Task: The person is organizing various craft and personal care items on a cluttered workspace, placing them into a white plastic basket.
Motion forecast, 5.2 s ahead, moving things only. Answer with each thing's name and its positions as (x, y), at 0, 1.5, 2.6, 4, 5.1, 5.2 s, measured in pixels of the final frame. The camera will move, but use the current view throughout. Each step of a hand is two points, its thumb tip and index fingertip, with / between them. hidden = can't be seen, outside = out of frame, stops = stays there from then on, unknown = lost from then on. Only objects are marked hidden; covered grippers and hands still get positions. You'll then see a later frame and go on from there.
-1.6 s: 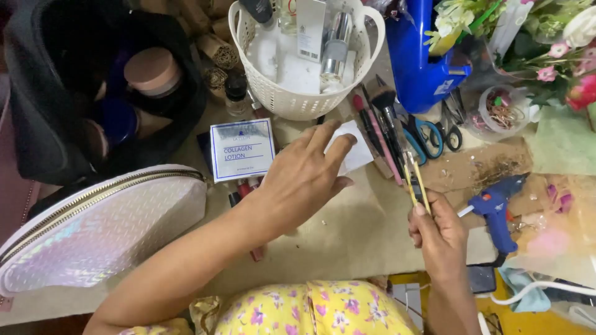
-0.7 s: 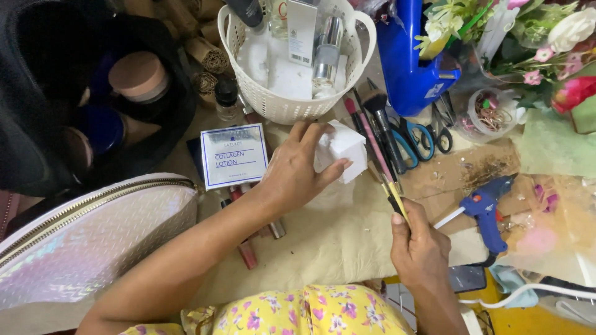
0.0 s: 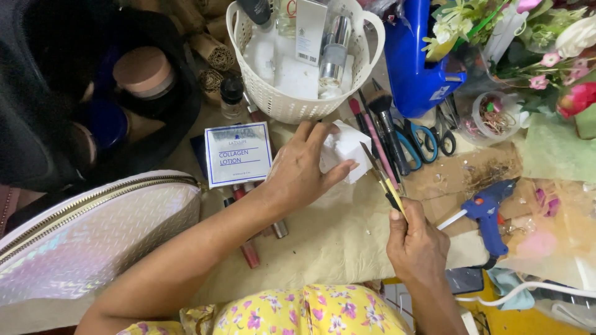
yellow utility knife: (388, 189) (381, 177) (376, 177) (383, 190) (373, 194) (371, 191)
left hand: (354, 164)/(335, 133) (352, 163)/(339, 135) (346, 153)/(332, 127) (350, 173)/(346, 138) stops
right hand: (396, 213)/(399, 206) (393, 205)/(401, 205) (387, 202)/(393, 200) (396, 218)/(405, 219) (385, 219)/(390, 214) (383, 217)/(389, 212)

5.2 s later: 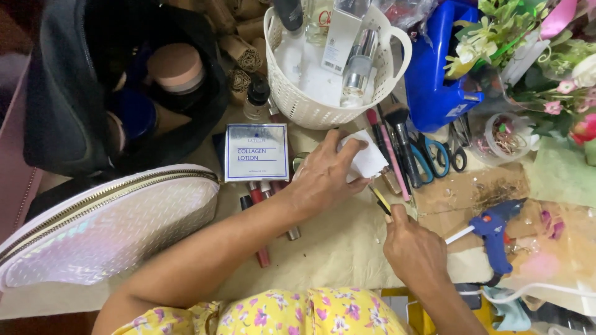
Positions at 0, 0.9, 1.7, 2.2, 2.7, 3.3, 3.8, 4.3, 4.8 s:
yellow utility knife: (381, 200) (406, 206) (397, 212) (383, 204) (399, 202) (403, 204) (408, 204) (391, 192) (424, 191)
white foam block: (365, 155) (373, 165) (374, 164) (376, 164) (371, 162) (376, 164) (370, 158) (362, 153) (359, 156)
square white foam slice: hidden hidden hidden hidden hidden hidden hidden (370, 149) (382, 134)
left hand: (366, 181)/(362, 147) (371, 189)/(370, 144) (369, 190)/(368, 150) (372, 190)/(369, 151) (377, 172)/(356, 140) (387, 194)/(377, 142) (367, 183)/(355, 140) (362, 176)/(345, 146) (359, 184)/(348, 139)
right hand: (392, 227)/(398, 222) (423, 234)/(429, 233) (409, 240)/(416, 236) (392, 228)/(395, 220) (417, 230)/(424, 225) (421, 232)/(426, 226) (424, 231)/(433, 236) (402, 219)/(409, 214) (433, 212)/(436, 205)

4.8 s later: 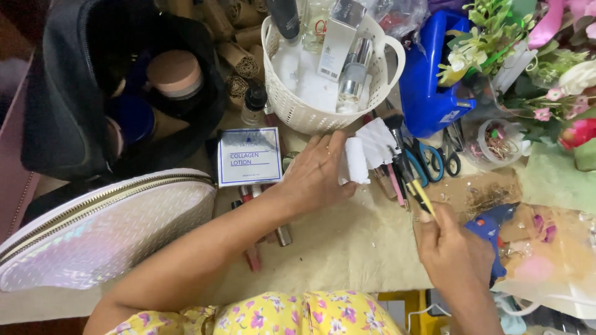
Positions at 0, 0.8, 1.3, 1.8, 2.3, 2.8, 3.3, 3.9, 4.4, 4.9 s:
yellow utility knife: (420, 195) (441, 168) (449, 154) (481, 161) (454, 138) stops
white foam block: (356, 161) (350, 165) (351, 165) (351, 164) (352, 168) (360, 154) (278, 48) (276, 43) (275, 37) (274, 37)
silver cosmetic box: (338, 43) (338, 43) (338, 43) (338, 43) (338, 43) (338, 43) (332, 51) (336, 36) (401, 130) (352, 146)
left hand: (356, 188)/(345, 145) (337, 191)/(342, 141) (340, 189)/(344, 139) (349, 191)/(346, 142) (347, 196)/(355, 146) (352, 193)/(368, 116) (297, 94)/(262, 1) (298, 84)/(262, 1) (294, 82)/outside (292, 80)/outside
right hand: (428, 217)/(431, 209) (445, 162)/(425, 184) (470, 146)/(433, 171) (486, 156)/(462, 167) (485, 129)/(496, 111) (413, 76)/(409, 36) (312, 11)/outside (307, 16)/outside (418, 110)/(402, 97) (391, 24)/(392, 13)

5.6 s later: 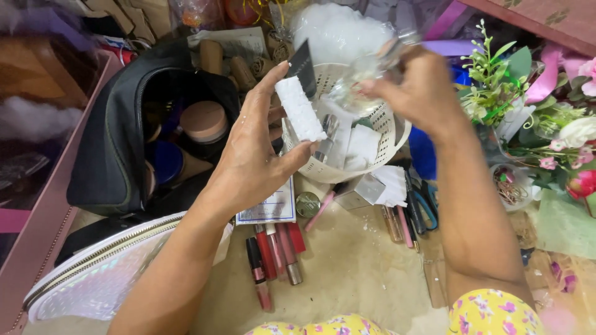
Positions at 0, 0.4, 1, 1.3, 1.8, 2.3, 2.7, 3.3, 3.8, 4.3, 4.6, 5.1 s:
white foam block: (300, 110) (300, 112) (302, 110) (324, 103) (349, 102) (353, 101) (354, 101) (357, 111) (352, 102) (361, 98) (360, 101) (346, 105)
square white foam slice: (391, 185) (391, 185) (391, 185) (391, 185) (391, 185) (391, 185) (391, 185) (391, 185) (391, 185) (391, 185) (395, 186) (431, 174)
Charlie glass perfume bottle: (361, 84) (443, 108) (419, 108) (425, 110) stops
silver cylindrical serum bottle: (327, 135) (327, 135) (327, 135) (331, 144) (383, 122) (454, 118) (460, 130) (364, 244) (355, 223) (354, 236) stops
left hand: (309, 145)/(288, 67) (310, 148)/(290, 68) (314, 144)/(292, 62) (324, 131)/(308, 49) (346, 128)/(334, 61) (340, 110)/(345, 104) (340, 103)/(336, 108) (322, 94)/(335, 98) (326, 136)/(326, 131) (334, 119)/(341, 106) (334, 111)/(340, 106) (336, 107)/(332, 83)
right hand: (363, 84)/(375, 76) (433, 98)/(460, 99) (425, 103)/(447, 91) (365, 135)/(337, 123) (388, 135)/(397, 128) (461, 142)/(478, 122) (468, 154)/(486, 132) (381, 256)/(373, 237) (367, 240)/(367, 219) (396, 201)/(398, 167) (387, 207)/(384, 168) (424, 199)/(435, 150)

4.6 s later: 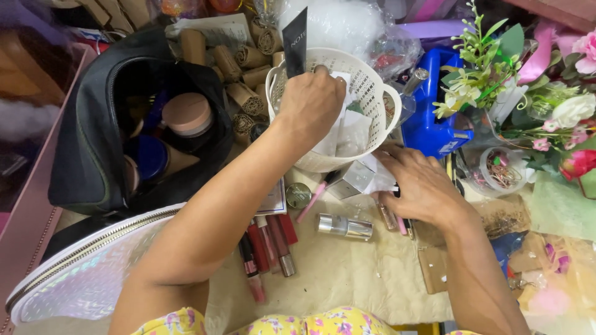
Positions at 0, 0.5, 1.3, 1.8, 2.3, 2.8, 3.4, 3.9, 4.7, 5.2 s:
white foam block: (342, 87) (318, 92) stops
square white foam slice: (379, 173) (416, 160) (326, 77) (326, 84) stops
Charlie glass perfume bottle: (407, 97) (407, 97) (407, 97) (408, 93) (409, 90) (428, 77) (335, 49) stops
left hand: (320, 99)/(327, 93) (320, 94)/(315, 69) (294, 107)/(287, 77) (286, 113)/(279, 86) (286, 117)/(278, 87) (294, 114)/(281, 84) (328, 131)/(317, 108) (327, 135)/(316, 111) (322, 126)/(316, 86) (297, 110)/(291, 74)
right hand: (377, 195)/(374, 156) (413, 186)/(425, 136) (333, 104)/(337, 68) (389, 67)/(395, 42) (388, 102)/(417, 84) (413, 86)/(427, 83) (335, 61)/(333, 26) (340, 59)/(326, 20) (343, 51)/(324, 3) (350, 53)/(349, 2)

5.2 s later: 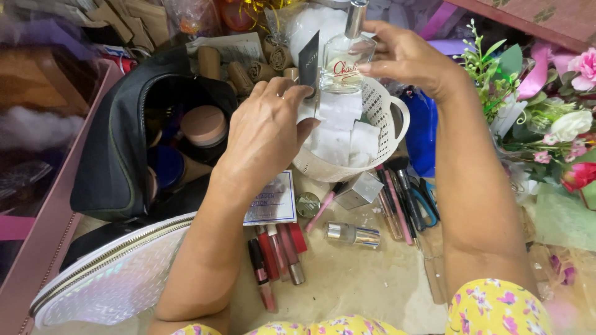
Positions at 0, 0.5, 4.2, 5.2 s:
black makeup bag: (154, 135) (154, 135) (154, 135) (124, 124)
left hand: (310, 122)/(305, 89) (302, 114)/(297, 81) outside (133, 116)/(125, 87)
right hand: (360, 70)/(359, 23) (413, 85)/(406, 55) (594, 101)/(593, 45) (564, 101)/(556, 80)

